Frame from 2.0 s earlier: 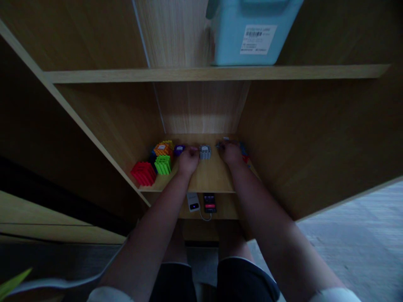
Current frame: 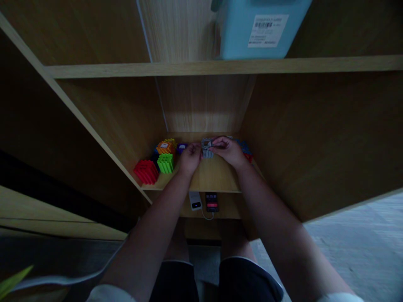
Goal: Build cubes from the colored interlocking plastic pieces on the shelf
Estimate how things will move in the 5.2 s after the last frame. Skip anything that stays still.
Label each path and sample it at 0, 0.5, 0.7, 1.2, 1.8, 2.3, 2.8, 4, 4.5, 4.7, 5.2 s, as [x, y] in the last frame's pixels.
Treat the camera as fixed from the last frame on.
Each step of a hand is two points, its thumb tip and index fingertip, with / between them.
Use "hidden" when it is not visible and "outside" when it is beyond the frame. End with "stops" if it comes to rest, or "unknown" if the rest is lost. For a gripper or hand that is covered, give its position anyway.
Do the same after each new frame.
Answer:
plain gray piece: hidden hidden hidden hidden hidden hidden hidden hidden [221, 145] [219, 138] [209, 142]
left hand: [199, 144]/[201, 148] outside unknown
right hand: [209, 150]/[214, 145] [212, 146]/[217, 143] [212, 146]/[217, 144] [212, 146]/[217, 143] [209, 149]/[215, 145] [208, 149]/[213, 146] [208, 150]/[212, 146] [224, 141]/[224, 142] [219, 146]/[224, 148] [219, 141]/[223, 140] [209, 147]/[216, 137]

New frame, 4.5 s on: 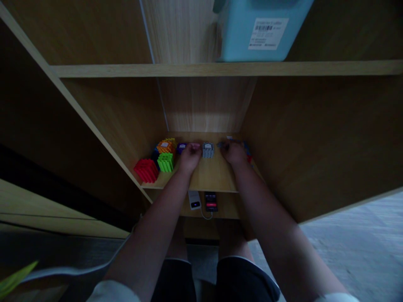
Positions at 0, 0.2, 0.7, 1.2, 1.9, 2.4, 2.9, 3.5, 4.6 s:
plain gray piece: [220, 145] [219, 138] [209, 142] [208, 144] [208, 145] [208, 146] [208, 146] [208, 146] hidden
gray piece with white label: hidden hidden hidden hidden hidden hidden [219, 146] [219, 146] [208, 144]
right hand: [219, 146]/[224, 148] [218, 142]/[223, 141] [209, 148]/[216, 137] [209, 150]/[214, 139] [209, 150]/[214, 140] [223, 140]/[221, 140] [217, 148]/[219, 150] [218, 147]/[223, 148] [209, 147]/[217, 143]

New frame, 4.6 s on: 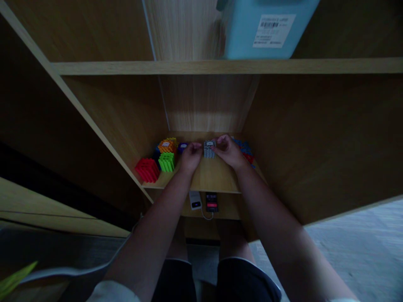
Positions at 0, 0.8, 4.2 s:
right hand: [210, 147]/[219, 143] [213, 145]/[217, 143] [222, 138]/[223, 141]

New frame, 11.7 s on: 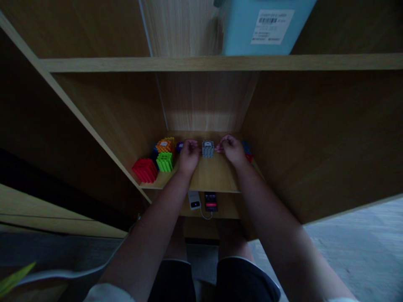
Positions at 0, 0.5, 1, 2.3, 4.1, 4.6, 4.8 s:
gray interlocking cube: [208, 149] [208, 149] [208, 149] [183, 153] [180, 153] stops
right hand: [219, 137]/[222, 142] [220, 142]/[221, 142] [210, 162]/[213, 139] [186, 164]/[191, 145] [185, 158]/[188, 152] [207, 154]/[207, 151] [212, 152]/[215, 147]

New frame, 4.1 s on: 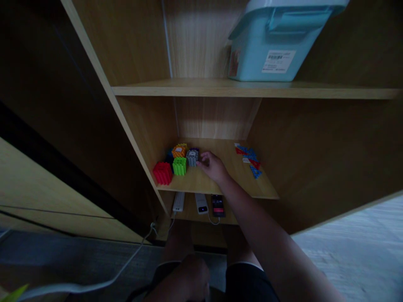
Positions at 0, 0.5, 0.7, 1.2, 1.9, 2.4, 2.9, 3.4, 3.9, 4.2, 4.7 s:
red plastic piece: [254, 163] [254, 163] [254, 163] [254, 163] [228, 158] [223, 157] [219, 155] [221, 156] stops
red plastic piece: [240, 151] [240, 151] [240, 151] hidden hidden hidden hidden [234, 149] [229, 151] stops
left hand: [208, 292]/[210, 293] [209, 283]/[207, 283] [225, 263]/[220, 265] [231, 170]/[232, 173] [227, 162]/[229, 155] [221, 160]/[222, 160] [219, 159]/[220, 159] [217, 160]/[221, 159] [217, 156]/[224, 153] [215, 156]/[223, 152] [217, 162]/[224, 160]
right hand: [197, 163]/[200, 158] [217, 160]/[217, 157] [222, 158]/[224, 153] [231, 157]/[236, 152] [234, 156]/[236, 152] [240, 159]/[238, 156] unknown

